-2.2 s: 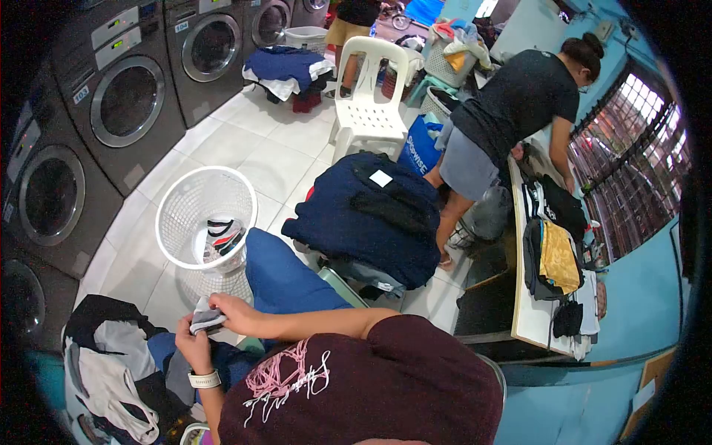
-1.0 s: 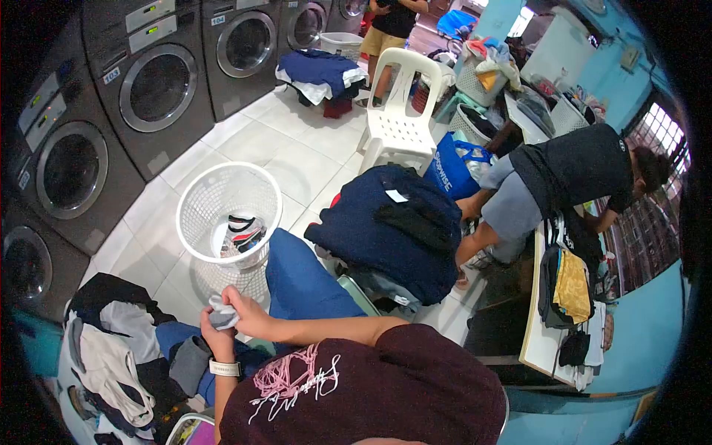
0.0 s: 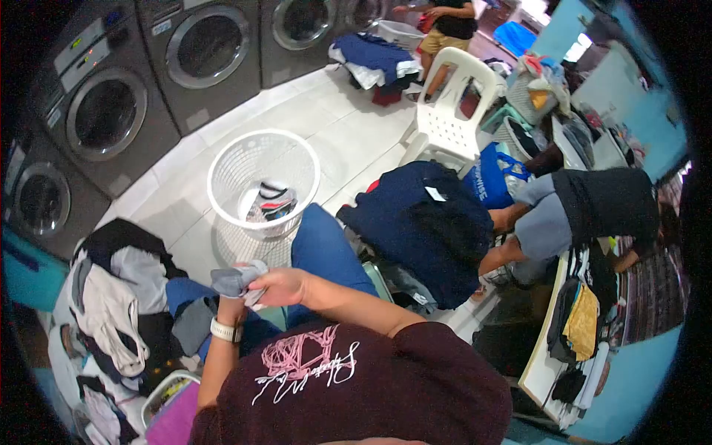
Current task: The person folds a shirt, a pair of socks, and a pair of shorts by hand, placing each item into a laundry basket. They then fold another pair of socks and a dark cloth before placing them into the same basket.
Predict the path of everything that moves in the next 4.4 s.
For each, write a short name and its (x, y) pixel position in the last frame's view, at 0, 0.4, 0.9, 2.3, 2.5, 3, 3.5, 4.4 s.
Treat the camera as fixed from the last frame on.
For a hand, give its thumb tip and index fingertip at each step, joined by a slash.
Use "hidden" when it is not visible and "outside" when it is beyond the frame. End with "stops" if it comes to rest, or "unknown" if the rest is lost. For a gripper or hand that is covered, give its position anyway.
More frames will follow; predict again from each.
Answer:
white and grey Puma sock: (239, 280) (280, 270) (240, 259) (208, 321) (207, 320) (201, 319) (194, 322) (194, 322)
plain grey sock: (80, 284) (80, 284) (80, 284) (80, 284) (80, 284) (81, 280) (137, 250) (236, 249)
left hand: (253, 277)/(255, 273) (232, 265)/(250, 257) (219, 245)/(225, 243) (175, 329)/(179, 332) (151, 322)/(144, 318) (84, 302)/(74, 298) (132, 271)/(123, 245) (229, 260)/(225, 245)
right hand: (249, 288)/(232, 281) (278, 275)/(276, 274) (255, 256)/(240, 252) (222, 303)/(223, 303) (219, 308)/(224, 301) (214, 299)/(223, 284) (182, 265)/(180, 260) (243, 248)/(244, 239)

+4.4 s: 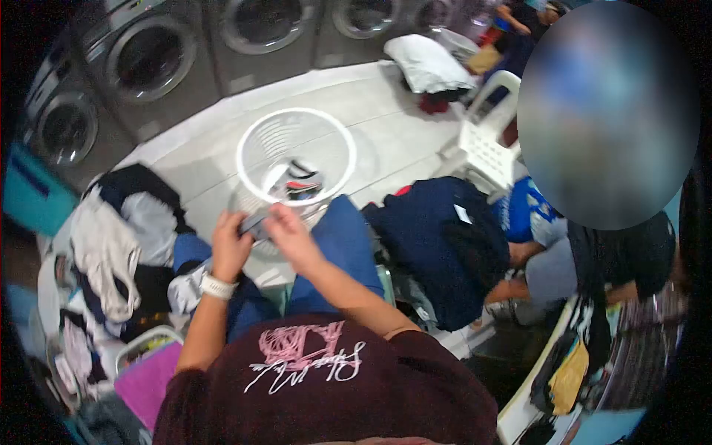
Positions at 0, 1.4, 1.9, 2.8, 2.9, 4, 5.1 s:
plain grey sock: (256, 224) (286, 236) (275, 230) (281, 231) (280, 237) (250, 264) (206, 226)
left hand: (247, 233)/(246, 217) (273, 254)/(283, 225) (266, 233)/(272, 228) (266, 252)/(271, 237) (273, 259)/(276, 250) (263, 252)/(270, 241) (154, 220)/(158, 215)
right hand: (264, 225)/(267, 215) (288, 241)/(297, 219) (285, 240)/(288, 230) (292, 233)/(301, 229) (293, 230)/(300, 229) (277, 244)/(243, 243) (273, 212)/(264, 200)

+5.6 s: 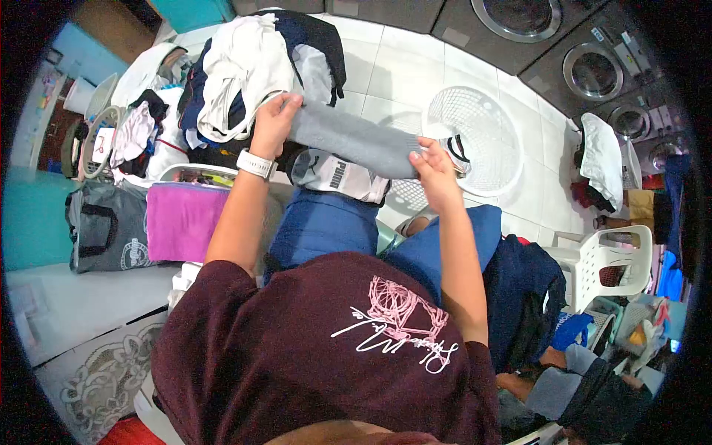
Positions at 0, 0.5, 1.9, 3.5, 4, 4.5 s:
plain grey sock: (356, 140) (341, 161) (336, 156) stops
cream sleeveless top: (245, 72) (245, 72) outside (458, 290) stops
navy blue shorts: (195, 98) (195, 98) (195, 98) hidden (469, 197) (498, 188)
left hand: (300, 102)/(302, 103) (305, 134)/(306, 141) outside outside (480, 191)/(481, 177) (506, 151)/(513, 164)
right hand: (410, 157)/(412, 141) (378, 173)/(378, 162) (449, 159)/(447, 155) (476, 248)/(488, 229) (470, 197)/(482, 183) (523, 176)/(529, 171)

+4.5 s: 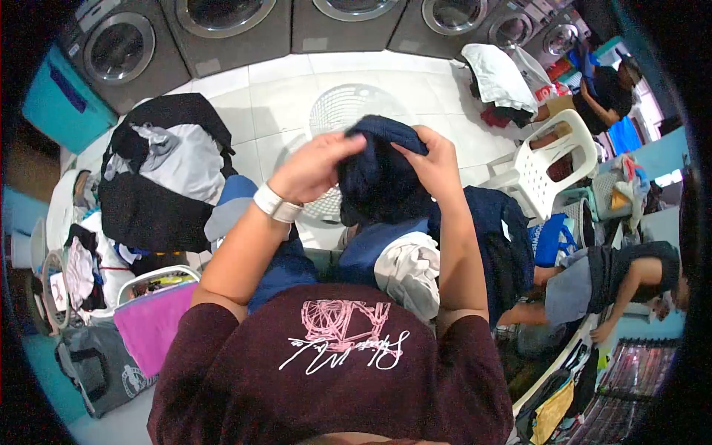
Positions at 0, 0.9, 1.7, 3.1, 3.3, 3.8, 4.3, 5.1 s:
navy blue shorts: (382, 169) (384, 183) (381, 231) (350, 164) (372, 154) (436, 119) (396, 132) (354, 90)
left hand: (361, 138)/(376, 144) (351, 203)/(356, 185) (331, 282)/(374, 261) (309, 93)/(337, 96) (385, 47)/(400, 52) (387, 159)/(386, 140) (367, 141)/(382, 147) (217, 66)/(202, 59)
right hand: (397, 146)/(402, 138) (450, 136)/(415, 131) (457, 158)/(429, 164) (383, 265)/(403, 241) (493, 81)/(438, 83) (542, 73)/(493, 56) (487, 63)/(445, 54) (498, 83)/(485, 72)

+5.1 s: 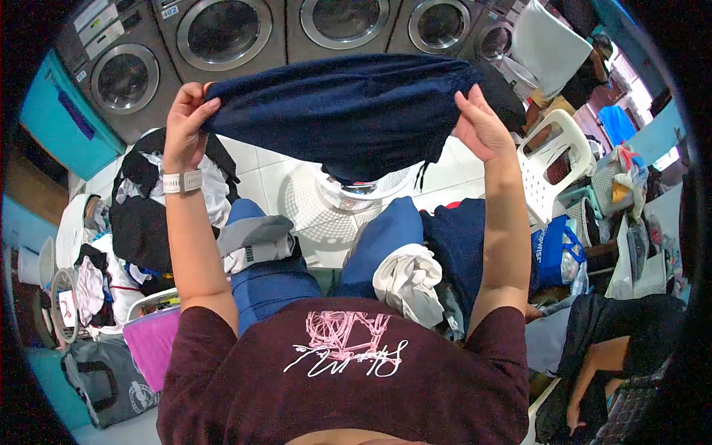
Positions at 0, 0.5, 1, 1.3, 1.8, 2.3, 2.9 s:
navy blue shorts: (339, 113) (356, 117) (350, 135) (350, 124) (349, 128) (341, 142) (332, 139)
left hand: (217, 98)/(205, 92) (406, 177)/(390, 141) (326, 60)/(320, 68) (304, 53)/(305, 42) (287, 78)/(287, 72) (301, 93)/(297, 90) (360, 90)/(350, 72)
right hand: (463, 89)/(453, 81) (414, 39)/(375, 59) (433, 115)/(450, 112) (437, 85)/(452, 87) (422, 100)/(435, 95) (411, 114)/(413, 105) (370, 83)/(364, 81)

